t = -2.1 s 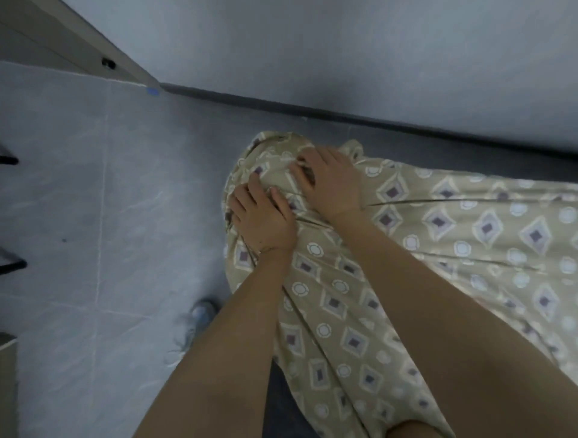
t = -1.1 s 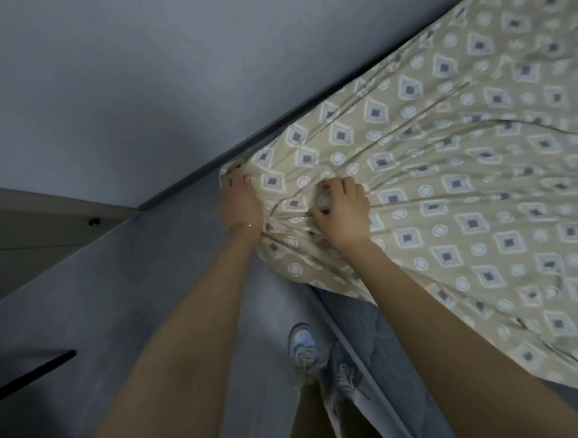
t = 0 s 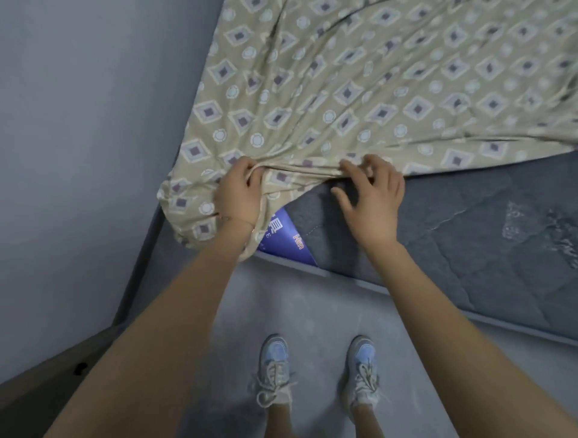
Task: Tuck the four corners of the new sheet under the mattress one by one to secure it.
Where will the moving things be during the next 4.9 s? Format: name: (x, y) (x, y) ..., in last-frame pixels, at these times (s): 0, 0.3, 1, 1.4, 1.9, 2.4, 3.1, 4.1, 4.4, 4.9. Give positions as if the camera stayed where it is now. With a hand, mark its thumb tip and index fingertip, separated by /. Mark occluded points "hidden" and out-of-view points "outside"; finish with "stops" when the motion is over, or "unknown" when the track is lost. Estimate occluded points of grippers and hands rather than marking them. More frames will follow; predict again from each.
beige diamond-patterned bed sheet: (361, 90) (369, 83) (354, 77) (361, 78) (372, 59) (365, 88) (386, 120) (548, 74) (548, 74) outside
left hand: (258, 167)/(258, 173) (278, 167)/(288, 150) (377, 95)/(373, 97) (434, 113)/(431, 104) (434, 84)/(432, 92) (478, 155)/(474, 167) (564, 263)/(559, 266) outside outside outside
right hand: (338, 187)/(346, 166) (367, 157)/(369, 150) (452, 108)/(454, 99) (458, 81)/(458, 85) (508, 98)/(504, 108) (532, 167)/(529, 166) outside outside outside outside

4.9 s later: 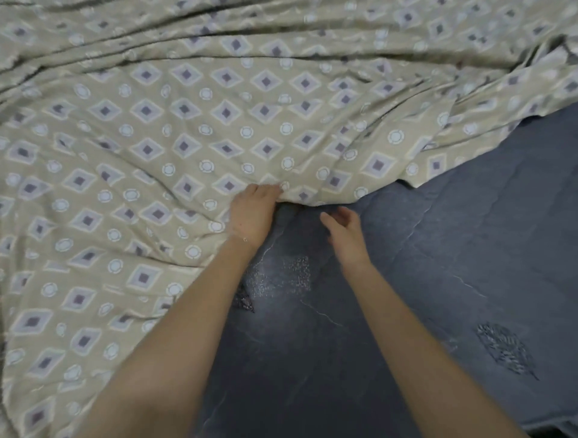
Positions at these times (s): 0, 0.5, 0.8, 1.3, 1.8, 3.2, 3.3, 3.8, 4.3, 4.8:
beige diamond-patterned bed sheet: (203, 144) (185, 120) (198, 136) (237, 170) (247, 161) (362, 141) (365, 135) (411, 175) (384, 173) (404, 175)
left hand: (273, 201)/(275, 191) (254, 151)/(252, 154) (273, 185)/(280, 180) (377, 305)/(374, 294) (378, 289)/(379, 293) outside outside outside (558, 246)/(564, 223) outside
right hand: (320, 213)/(336, 207) (289, 170)/(296, 172) (354, 243)/(359, 250) (407, 293)/(398, 287) (474, 246)/(455, 240) outside/(576, 258) outside outside outside outside

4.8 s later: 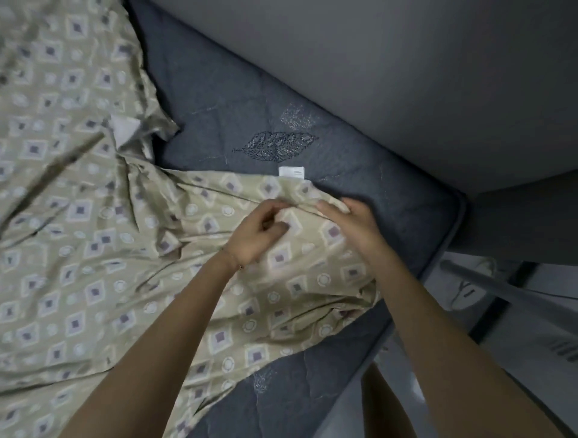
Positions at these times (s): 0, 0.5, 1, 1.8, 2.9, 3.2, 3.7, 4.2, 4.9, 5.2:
beige diamond-patterned bed sheet: (135, 253) (182, 247) (211, 244) (301, 240) (297, 232) (281, 227) (221, 285) (214, 321) (235, 420) outside
left hand: (283, 224)/(290, 212) (298, 193)/(300, 186) (317, 193)/(316, 173) (365, 145)/(362, 150) (384, 164)/(387, 146) (360, 216)/(360, 206) (294, 350)/(290, 348) (299, 378)/(303, 377) outside outside
right hand: (316, 205)/(320, 214) (394, 220)/(405, 226) (376, 233)/(390, 248) (450, 222)/(454, 225) (415, 199)/(430, 182) (409, 242)/(436, 229) (371, 321)/(389, 312) (363, 358)/(364, 364) outside/(376, 423) outside

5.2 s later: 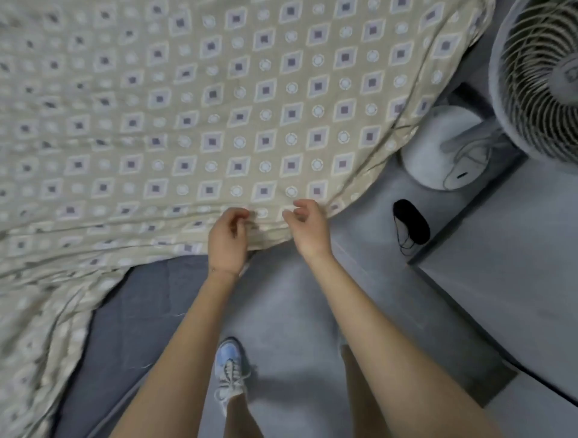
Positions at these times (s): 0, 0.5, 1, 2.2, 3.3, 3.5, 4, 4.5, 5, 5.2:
beige diamond-patterned bed sheet: (199, 135) (47, 215) (5, 267) (76, 340) (166, 187) (168, 189) (147, 201) (180, 208) (155, 216) (116, 233)
left hand: (237, 221)/(248, 216) (103, 309)/(94, 294) (69, 339)/(72, 342) (157, 407)/(169, 386) (227, 211)/(231, 216) (227, 209)/(232, 212) (216, 230)/(219, 237) (248, 258)/(249, 243) (231, 266)/(238, 257) (193, 300)/(200, 278)
right hand: (285, 214)/(292, 205) (148, 279)/(157, 262) (113, 282)/(151, 274) (223, 356)/(239, 336) (266, 230)/(275, 227) (265, 229)/(272, 233) (260, 221)/(237, 224) (303, 269)/(314, 272) (276, 257)/(285, 251) (245, 266)/(259, 249)

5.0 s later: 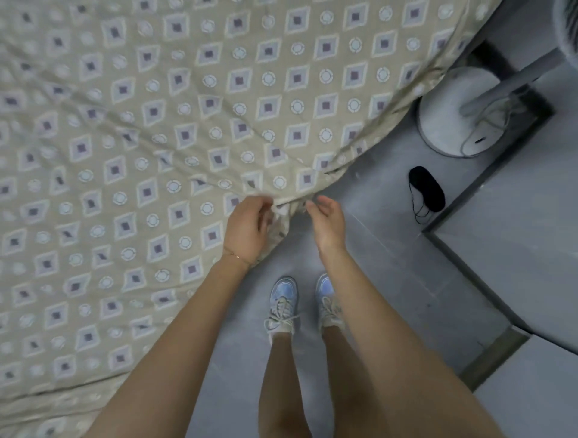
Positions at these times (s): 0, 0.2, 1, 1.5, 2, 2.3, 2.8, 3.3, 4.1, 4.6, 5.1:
beige diamond-patterned bed sheet: (181, 154) (139, 167) (100, 169) (100, 169) (100, 169) (100, 169) outside outside outside outside outside
left hand: (262, 213)/(269, 205) (227, 244)/(231, 223) unknown
right hand: (308, 206)/(316, 202) (282, 208)/(294, 193) unknown

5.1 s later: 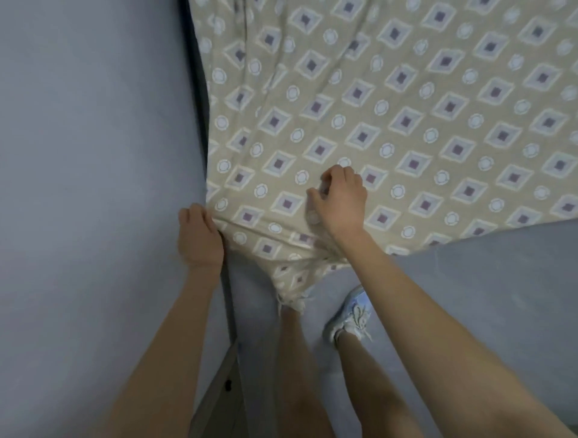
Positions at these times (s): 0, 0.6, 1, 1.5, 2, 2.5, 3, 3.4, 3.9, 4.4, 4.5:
beige diamond-patterned bed sheet: (370, 122) (372, 113) (375, 92) (380, 77) (360, 49) outside outside outside outside outside outside
left hand: (203, 216)/(203, 221) (207, 144)/(214, 146) (195, 128)/(200, 135) outside/(195, 16) outside outside outside outside outside outside outside
right hand: (313, 189)/(326, 182) (282, 156)/(301, 145) (280, 86)/(293, 65) outside outside outside outside outside outside outside outside

